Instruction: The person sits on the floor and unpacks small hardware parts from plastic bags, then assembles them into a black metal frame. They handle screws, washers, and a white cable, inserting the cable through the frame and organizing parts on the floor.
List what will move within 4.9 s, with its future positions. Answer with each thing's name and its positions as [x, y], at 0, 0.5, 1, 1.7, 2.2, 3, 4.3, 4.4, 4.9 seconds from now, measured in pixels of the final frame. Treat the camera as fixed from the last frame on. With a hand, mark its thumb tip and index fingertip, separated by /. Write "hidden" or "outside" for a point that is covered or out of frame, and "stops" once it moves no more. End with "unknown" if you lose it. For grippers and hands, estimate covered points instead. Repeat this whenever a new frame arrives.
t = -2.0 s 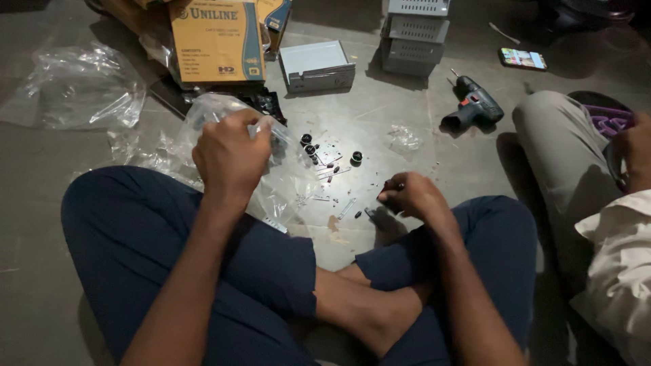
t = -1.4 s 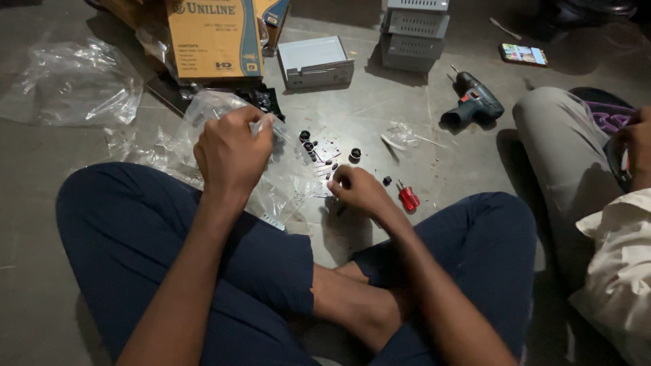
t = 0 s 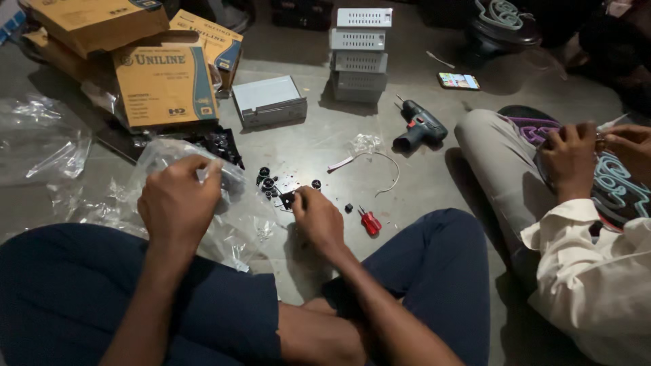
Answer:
flat black plastic plate: [289, 199] [327, 190] [365, 180] [382, 177] hidden hidden hidden hidden hidden
flat black plastic plate: [287, 184] [287, 184] [287, 184] [287, 184] [287, 184] hidden [297, 196] [297, 198] [302, 198]
left hand: [218, 164]/[207, 163] [219, 161]/[205, 158] [222, 161]/[210, 159] [216, 159]/[210, 155] [193, 147]/[185, 147] [200, 156]/[195, 156] [212, 166]/[204, 165] stops
right hand: [298, 199]/[299, 195] [328, 176]/[317, 173] [379, 152]/[356, 167] [379, 164]/[369, 164] [347, 174]/[343, 184] [288, 199]/[299, 181] [290, 211]/[299, 188] [290, 211]/[301, 189] [303, 210]/[300, 192]

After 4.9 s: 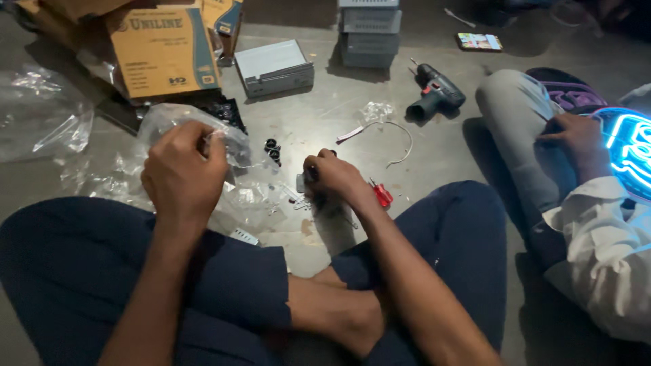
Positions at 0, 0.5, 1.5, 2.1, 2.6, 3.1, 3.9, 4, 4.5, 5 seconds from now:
clear plastic bag of parts: [232, 165] [234, 163] [235, 165] [233, 165] [191, 147] [215, 133] [182, 140] [183, 143] [191, 142] [189, 142]
flat black plastic plate: [310, 175] [307, 176] [333, 147] [328, 148] hidden hidden hidden hidden hidden hidden
left hand: [217, 136]/[208, 135] [216, 135]/[207, 134] [216, 137]/[208, 134] [214, 134]/[206, 129] [255, 148]/[246, 156] [208, 131]/[204, 130] [81, 111]/[95, 129] [81, 111]/[95, 129] [106, 108]/[111, 124] [107, 103]/[110, 125]
right hand: [312, 187]/[308, 169] [308, 185]/[310, 173] [346, 111]/[311, 126] [328, 139]/[308, 119] [249, 180]/[244, 175] [197, 146]/[202, 149] [329, 95]/[318, 103] [319, 130]/[317, 135] [268, 171]/[273, 161] [292, 152]/[293, 150]

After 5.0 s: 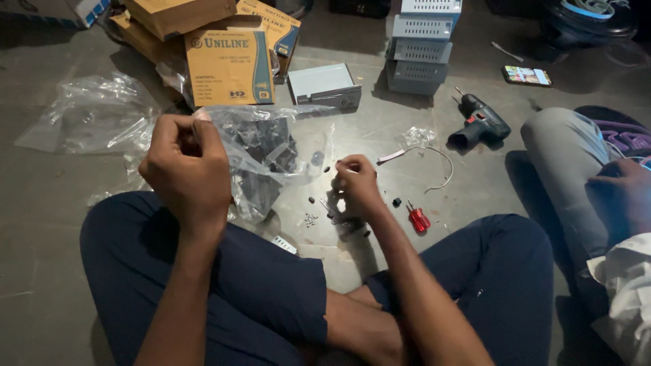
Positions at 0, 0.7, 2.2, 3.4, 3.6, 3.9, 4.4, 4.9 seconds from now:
clear plastic bag of parts: [260, 155] [263, 157] [242, 159] [258, 159] [256, 159] [260, 157] [259, 155] [264, 159]
left hand: [201, 117]/[201, 135] [207, 122]/[204, 139] [202, 117]/[200, 148] [208, 123]/[208, 156] [209, 123]/[207, 157] [217, 123]/[214, 153] [227, 128]/[223, 152] [221, 125]/[218, 153]
right hand: [336, 170]/[337, 168] [328, 186]/[340, 182] [276, 131]/[262, 123] [318, 184]/[319, 179] [324, 170]/[326, 167] [335, 108]/[328, 108] [291, 131]/[287, 119] [332, 212]/[345, 210]

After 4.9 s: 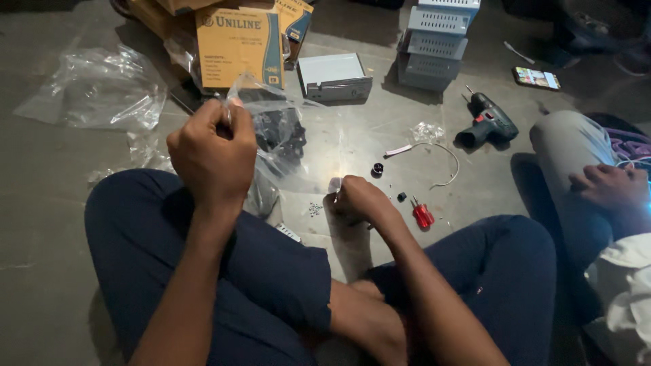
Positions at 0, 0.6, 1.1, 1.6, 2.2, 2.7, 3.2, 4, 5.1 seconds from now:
clear plastic bag of parts: [277, 140] [275, 142] [268, 137] [268, 141] [272, 147] [273, 151] [285, 152] [281, 149] [288, 148]
left hand: [235, 102]/[230, 131] [237, 104]/[232, 132] [240, 105]/[235, 131] [240, 101]/[235, 128] [243, 104]/[236, 132] [243, 111]/[239, 135] [257, 111]/[248, 135] [250, 108]/[250, 131] [259, 112]/[253, 139]
right hand: [337, 201]/[349, 200] [319, 175]/[320, 183] [295, 138]/[302, 112] [376, 182]/[381, 181] [375, 210]/[368, 207] [378, 185]/[370, 181] [345, 144]/[340, 130] [382, 211]/[384, 207] [331, 147]/[321, 131]

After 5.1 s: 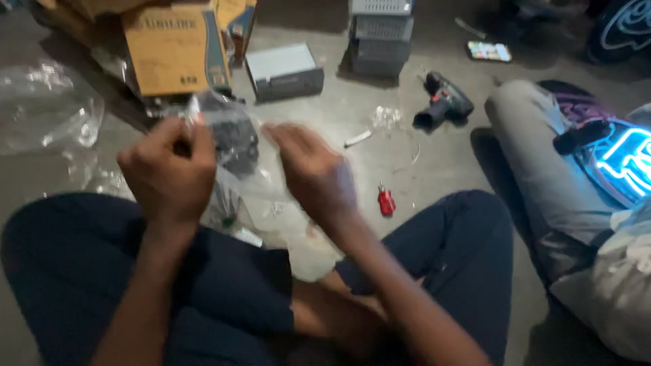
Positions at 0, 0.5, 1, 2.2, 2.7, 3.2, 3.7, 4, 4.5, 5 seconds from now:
black knob with silver ring: hidden [333, 169] [344, 95] hidden hidden hidden hidden hidden hidden hidden
narrow gray strip: [343, 228] [343, 228] [343, 228] [321, 212] [319, 213] [315, 207] [306, 182] [302, 183] [295, 185] [289, 186]
left hand: [195, 118]/[192, 147] [199, 118]/[192, 146] [197, 114]/[189, 143] [188, 111]/[185, 130] [188, 109]/[186, 130] [190, 112]/[188, 132] [193, 113]/[189, 135] [192, 115]/[192, 136] [194, 116]/[190, 136] [190, 113]/[185, 132]
right hand: [278, 147]/[264, 131] [333, 178]/[328, 168] [328, 119]/[341, 93] [334, 216]/[334, 209] [332, 217]/[332, 211] [328, 202]/[326, 202] [317, 190]/[320, 182] [302, 195]/[297, 192] [298, 200]/[302, 195] [300, 190]/[304, 186]

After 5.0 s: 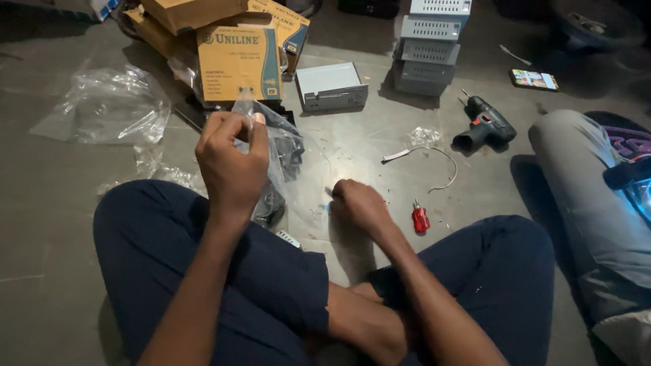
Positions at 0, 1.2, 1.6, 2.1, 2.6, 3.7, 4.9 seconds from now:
clear plastic bag of parts: [283, 163] [277, 169] [287, 169] [181, 153] [151, 139] [168, 139] [168, 139]
black rectangular frame: hidden hidden hidden [243, 169] [243, 169] [243, 169] [245, 146]
left hand: [259, 118]/[252, 134] [294, 145]/[282, 146] [294, 179]/[295, 129] [163, 128]/[123, 101] [156, 130]/[115, 109] [170, 132]/[141, 117] [265, 146]/[253, 151]
right hand: [339, 197]/[342, 194] [329, 177]/[332, 178] [328, 171]/[312, 160] [405, 164]/[397, 167] [397, 201]/[392, 181] [349, 225]/[345, 215] [340, 206]/[346, 196]

